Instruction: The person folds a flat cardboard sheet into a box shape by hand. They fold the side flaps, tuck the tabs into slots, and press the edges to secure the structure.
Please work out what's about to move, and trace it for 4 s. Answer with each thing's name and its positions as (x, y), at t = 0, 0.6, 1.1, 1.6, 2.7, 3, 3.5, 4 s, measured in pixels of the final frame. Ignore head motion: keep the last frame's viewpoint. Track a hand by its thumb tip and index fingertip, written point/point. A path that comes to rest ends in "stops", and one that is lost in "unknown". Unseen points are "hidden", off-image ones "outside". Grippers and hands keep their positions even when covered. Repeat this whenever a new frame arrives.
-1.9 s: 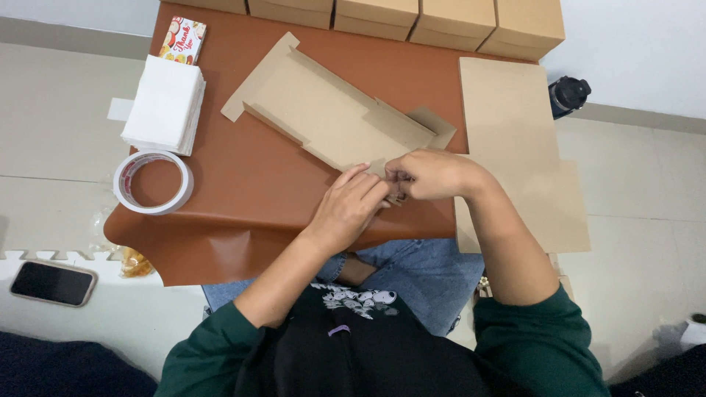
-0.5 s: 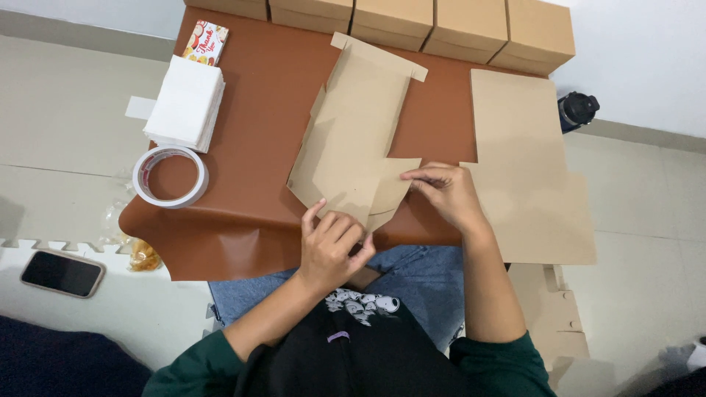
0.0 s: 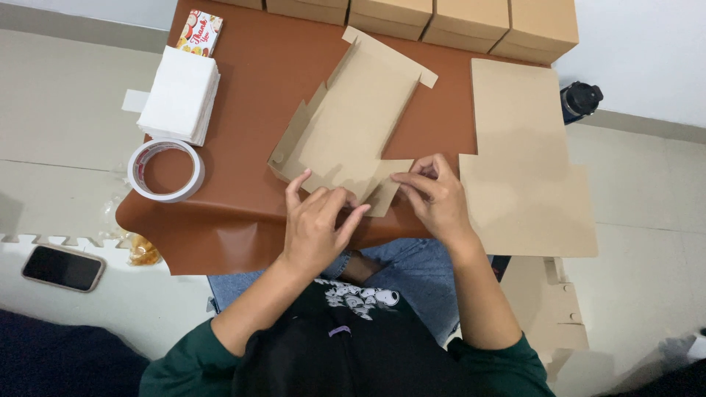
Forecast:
brown cardboard folding box: (351, 127) (355, 135) (351, 132) (353, 128) (365, 124) (364, 138) (367, 133) (366, 130)
left hand: (365, 208)/(352, 208) (344, 206)/(343, 200) (339, 203)/(339, 200) (342, 208)/(339, 203) (318, 196)/(334, 197) (325, 180)/(344, 164) (337, 162)/(332, 166) (343, 150)/(340, 153)
right hand: (402, 184)/(394, 179) (358, 209)/(359, 220) (344, 208)/(342, 213) (347, 202)/(346, 206) (406, 213)/(387, 213) (469, 191)/(451, 183) (410, 206)/(408, 202) (415, 208)/(409, 205)

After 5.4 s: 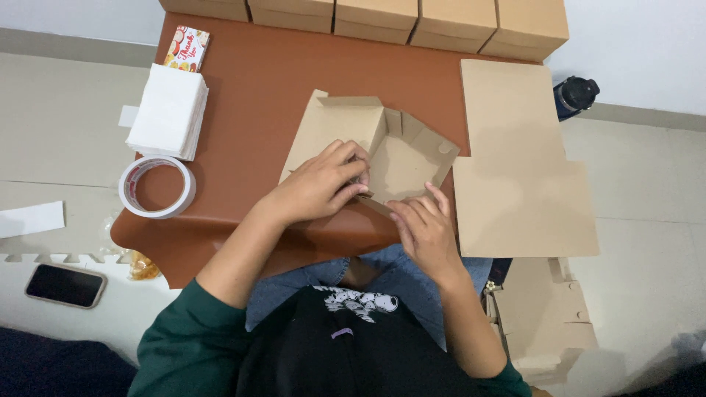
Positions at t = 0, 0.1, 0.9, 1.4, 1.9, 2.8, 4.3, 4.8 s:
brown cardboard folding box: (370, 152) (370, 152) (373, 149) (358, 150) (355, 158) (344, 155) (361, 134) (356, 148)
left hand: (364, 189)/(360, 185) (366, 191)/(361, 186) (364, 187)/(361, 186) (363, 190)/(357, 193) (367, 196)/(364, 195) (348, 210)/(350, 197) (289, 197)/(299, 184) (337, 201)/(336, 205)
right hand: (392, 212)/(386, 203) (392, 212)/(386, 203) (365, 200)/(367, 196) (371, 208)/(371, 218) (366, 213)/(369, 222) (361, 197)/(355, 187) (380, 173)/(385, 175) (351, 191)/(352, 197)

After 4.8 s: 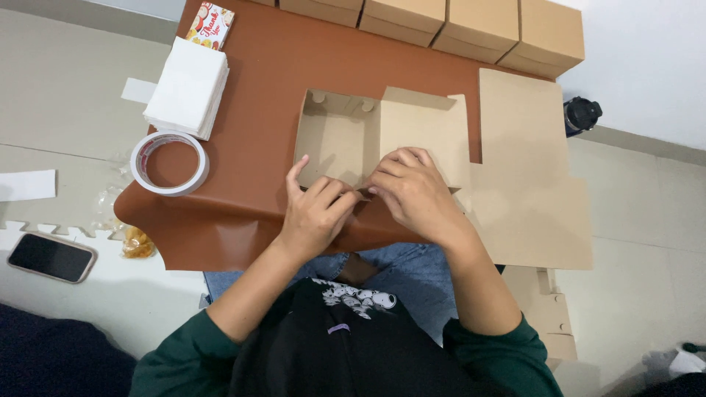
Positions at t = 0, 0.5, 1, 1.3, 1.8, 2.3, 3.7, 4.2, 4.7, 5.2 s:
left hand: (356, 194)/(355, 198) (356, 200)/(353, 211) (353, 195)/(352, 208) (354, 197)/(352, 211) (360, 193)/(353, 202) (357, 192)/(354, 190) (416, 200)/(417, 200) (420, 200)/(419, 201) (419, 206)/(415, 211) (417, 201)/(409, 211)
right hand: (372, 186)/(371, 192) (362, 184)/(364, 193) (364, 188)/(366, 190) (369, 181)/(366, 190) (372, 185)/(364, 187) (368, 178)/(352, 183) (447, 199)/(447, 197) (445, 191)/(444, 187) (437, 193)/(435, 187) (423, 201)/(421, 198)

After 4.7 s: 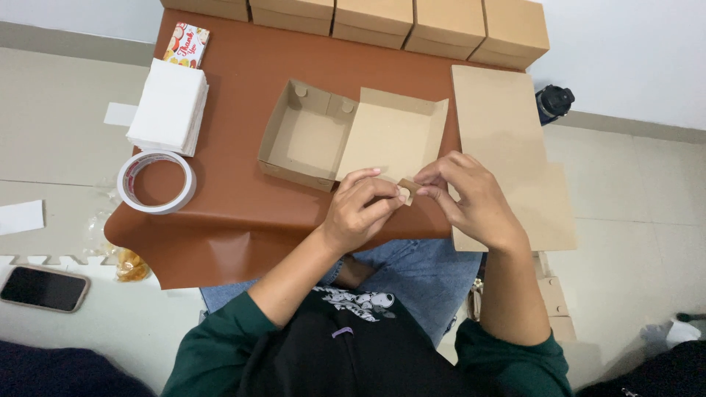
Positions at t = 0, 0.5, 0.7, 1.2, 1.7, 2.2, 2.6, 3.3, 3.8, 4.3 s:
brown cardboard folding box: (351, 139) (349, 136) (352, 136) (351, 133) (365, 132) (360, 136) (321, 136) stops
left hand: (403, 199)/(400, 205) (400, 195)/(394, 205) (399, 197)/(394, 208) (397, 200)/(400, 192) (389, 207)/(381, 203) (304, 155)/(311, 161) (359, 204)/(345, 194) (312, 174)/(313, 182) (301, 187)/(319, 190) (307, 197)/(317, 196)
right hand: (418, 185)/(415, 179) (406, 194)/(404, 192) (408, 192)/(406, 199) (403, 195)/(399, 196) (393, 199)/(378, 195) (430, 172)/(411, 172) (350, 186)/(355, 189) (339, 182)/(336, 184) (324, 204)/(326, 201) (326, 202)/(331, 212)

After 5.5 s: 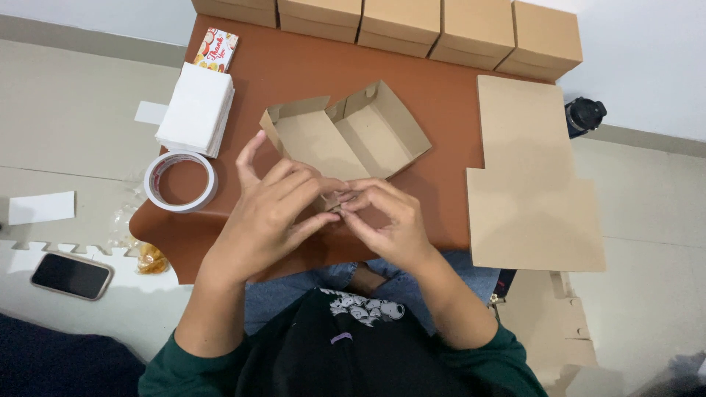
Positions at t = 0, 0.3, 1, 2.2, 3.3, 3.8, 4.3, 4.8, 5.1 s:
brown cardboard folding box: (344, 138) (344, 141) (353, 139) (351, 134) (352, 164) stops
left hand: (341, 213)/(341, 186) (333, 201)/(315, 206) (283, 169)/(284, 169) (293, 136)/(294, 110) (308, 203)/(315, 170) (306, 199)/(313, 177) (306, 199)/(313, 180) (305, 199)/(311, 180) (316, 205)/(309, 183)
right hand: (339, 210)/(345, 214) (337, 211)/(332, 199) (427, 151)/(414, 140) (394, 128)/(392, 107) (402, 198)/(395, 166) (397, 196)/(390, 172) (400, 191)/(393, 169) (396, 195)/(391, 172) (393, 198)/(388, 175)

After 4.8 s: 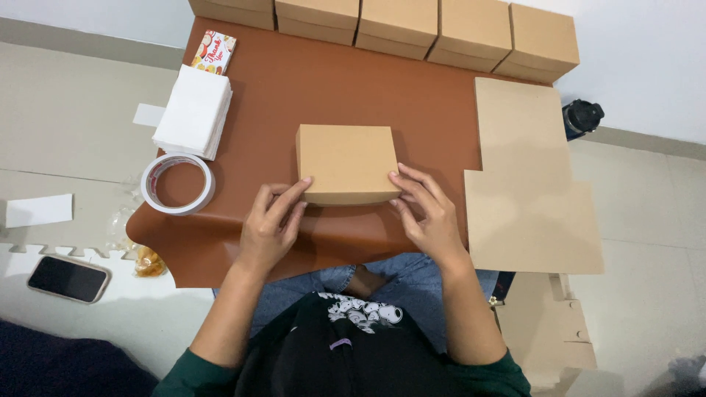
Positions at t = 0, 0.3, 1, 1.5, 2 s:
brown cardboard folding box: (347, 163) (346, 164) (345, 162) (348, 167) (332, 128)
left hand: (302, 202)/(309, 183) (314, 208)/(307, 186) (321, 198)/(313, 193) (309, 202)/(317, 190) (292, 169)/(285, 152)
right hand: (394, 198)/(389, 175) (391, 201)/(385, 178) (373, 196)/(355, 187) (387, 201)/(380, 188) (378, 169)/(371, 151)

